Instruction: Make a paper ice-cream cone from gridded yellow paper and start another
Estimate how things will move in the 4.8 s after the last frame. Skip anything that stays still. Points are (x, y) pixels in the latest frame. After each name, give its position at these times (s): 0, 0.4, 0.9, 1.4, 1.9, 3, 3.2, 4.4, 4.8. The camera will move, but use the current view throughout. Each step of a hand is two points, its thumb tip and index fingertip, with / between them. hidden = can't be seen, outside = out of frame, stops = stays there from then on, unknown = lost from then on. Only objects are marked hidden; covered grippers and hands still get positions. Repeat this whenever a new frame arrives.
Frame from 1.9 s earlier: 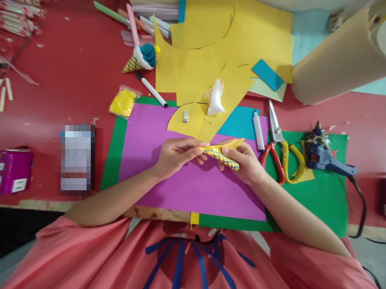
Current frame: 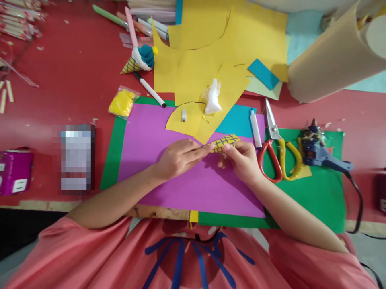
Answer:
left hand: (203, 155)/(217, 147) (202, 150)/(211, 140) (201, 145)/(205, 138) (203, 145)/(210, 142) (208, 154)/(217, 141) (207, 155)/(217, 138) (209, 159)/(216, 139) (201, 147)/(206, 140) (205, 156)/(214, 138)
right hand: (221, 144)/(217, 153) (222, 143)/(223, 155) (222, 144)/(223, 160) (223, 151)/(216, 158) (215, 155)/(213, 166) (229, 144)/(219, 151) (222, 146)/(214, 159) (222, 142)/(217, 158) (216, 150)/(212, 162)

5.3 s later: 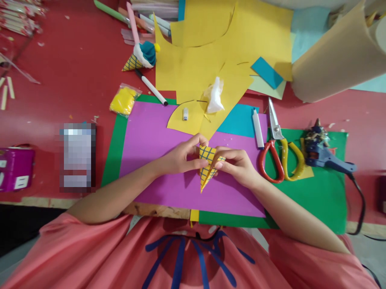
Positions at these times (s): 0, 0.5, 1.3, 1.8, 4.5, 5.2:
gridded yellow paper piece: (208, 165) (209, 163) (210, 161) (207, 147) (213, 161) (214, 139)
blue hot glue gun: (324, 153) (324, 153) (324, 153) (324, 153) hidden (287, 145)
left hand: (209, 163)/(203, 153) (211, 160)/(203, 151) (208, 155)/(206, 148) (211, 159)/(208, 125) (214, 155)/(207, 145) (202, 141)/(191, 147)
right hand: (212, 164)/(212, 171) (209, 160)/(211, 163) (214, 154)/(213, 158) (224, 148)/(213, 152) unknown

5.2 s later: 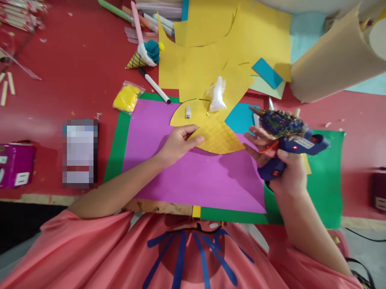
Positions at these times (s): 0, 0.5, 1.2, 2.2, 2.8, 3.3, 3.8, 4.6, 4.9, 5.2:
gridded yellow paper piece: (217, 136) (215, 156) (206, 139) (207, 141) (210, 162) (208, 140) (208, 139) (208, 137) stops
blue hot glue gun: (289, 140) (252, 141) (267, 145) (253, 156) (253, 158) (249, 159) (243, 160) (250, 155) (254, 152) (258, 149)
left hand: (206, 138)/(194, 144) (214, 145)/(210, 142) (193, 135)/(212, 128) (197, 133)/(204, 131) (209, 144)/(195, 154) (189, 137)/(212, 128) (191, 136)/(212, 128) (190, 134)/(211, 127) (192, 133)/(211, 125) (193, 134)/(209, 125)
right hand: (271, 149)/(268, 136) (243, 149)/(239, 141) (258, 155)/(249, 156) (239, 168)/(238, 170) (237, 168)/(236, 167) (235, 171)/(230, 168) (231, 171)/(228, 170) (236, 166)/(239, 169) (241, 162)/(243, 168) (243, 158)/(245, 165)

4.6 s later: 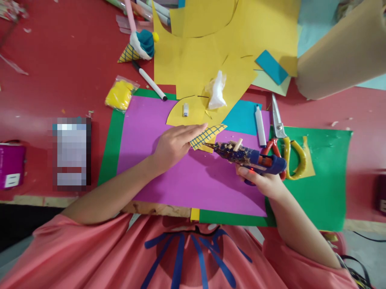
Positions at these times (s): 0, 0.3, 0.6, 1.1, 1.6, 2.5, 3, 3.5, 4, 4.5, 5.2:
gridded yellow paper piece: (206, 137) (206, 136) (205, 136) (204, 135) (204, 134) (208, 141) (206, 147) (205, 145) (209, 149) (213, 147) (213, 146)
blue hot glue gun: (250, 158) (255, 155) (259, 151) (267, 149) (270, 146) (332, 137) (352, 151) stops
left hand: (186, 134)/(209, 127) (190, 133)/(209, 125) (190, 134)/(208, 124) (191, 133)/(206, 123) (189, 133)/(206, 123) (198, 133)/(198, 124) (202, 133)/(198, 134) (200, 133)/(195, 134) (195, 142)/(200, 141) (198, 145)/(204, 145) (201, 150)/(209, 150)
right hand: (236, 169)/(238, 171) (240, 164)/(243, 171) (243, 160)/(245, 167) (248, 155)/(249, 164) (252, 152)/(252, 162) (313, 138)/(306, 132) (362, 160)/(323, 163) (214, 145)/(215, 161) (220, 142)/(217, 160) (225, 142)/(223, 149) (223, 145)/(222, 147)

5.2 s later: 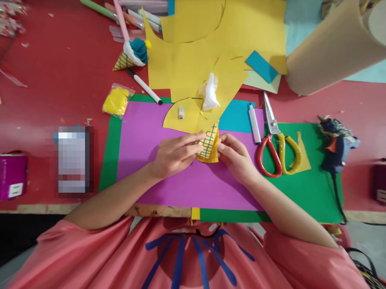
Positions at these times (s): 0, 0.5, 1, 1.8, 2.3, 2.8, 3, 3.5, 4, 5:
left hand: (197, 150)/(204, 150) (197, 151)/(204, 150) (198, 152)/(205, 152) (198, 157)/(204, 156) (199, 157)/(205, 157) (198, 156)/(204, 156) (198, 157)/(205, 156) (201, 159)/(205, 157) (204, 160)/(204, 143) (202, 147)/(205, 139)
right hand: (217, 144)/(217, 146) (214, 147)/(218, 149) (214, 146)/(220, 148) (212, 151)/(213, 124) (213, 151)/(213, 126) (214, 151)/(215, 127) (214, 150)/(216, 127) (210, 153)/(211, 137) (211, 152)/(213, 137) (209, 156)/(219, 130)

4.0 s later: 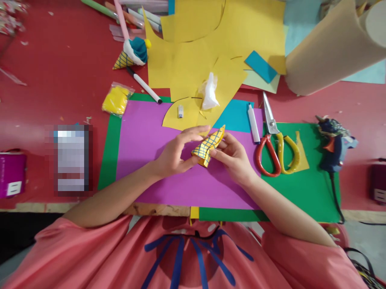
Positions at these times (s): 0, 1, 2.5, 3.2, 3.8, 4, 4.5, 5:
gridded yellow paper piece: (208, 145) (205, 140) (198, 140) (196, 140) (194, 139) stops
left hand: (203, 159)/(203, 141) (201, 146)/(204, 138) (206, 148)/(206, 141) (205, 150)/(207, 138) (204, 146)/(205, 136) (203, 144)/(203, 136) stops
right hand: (210, 151)/(212, 136) (208, 155)/(218, 129) (212, 154)/(210, 150) (210, 156)/(210, 154) (215, 153)/(212, 153) (214, 152)/(214, 143) (213, 150)/(214, 150) (215, 148)/(214, 147)

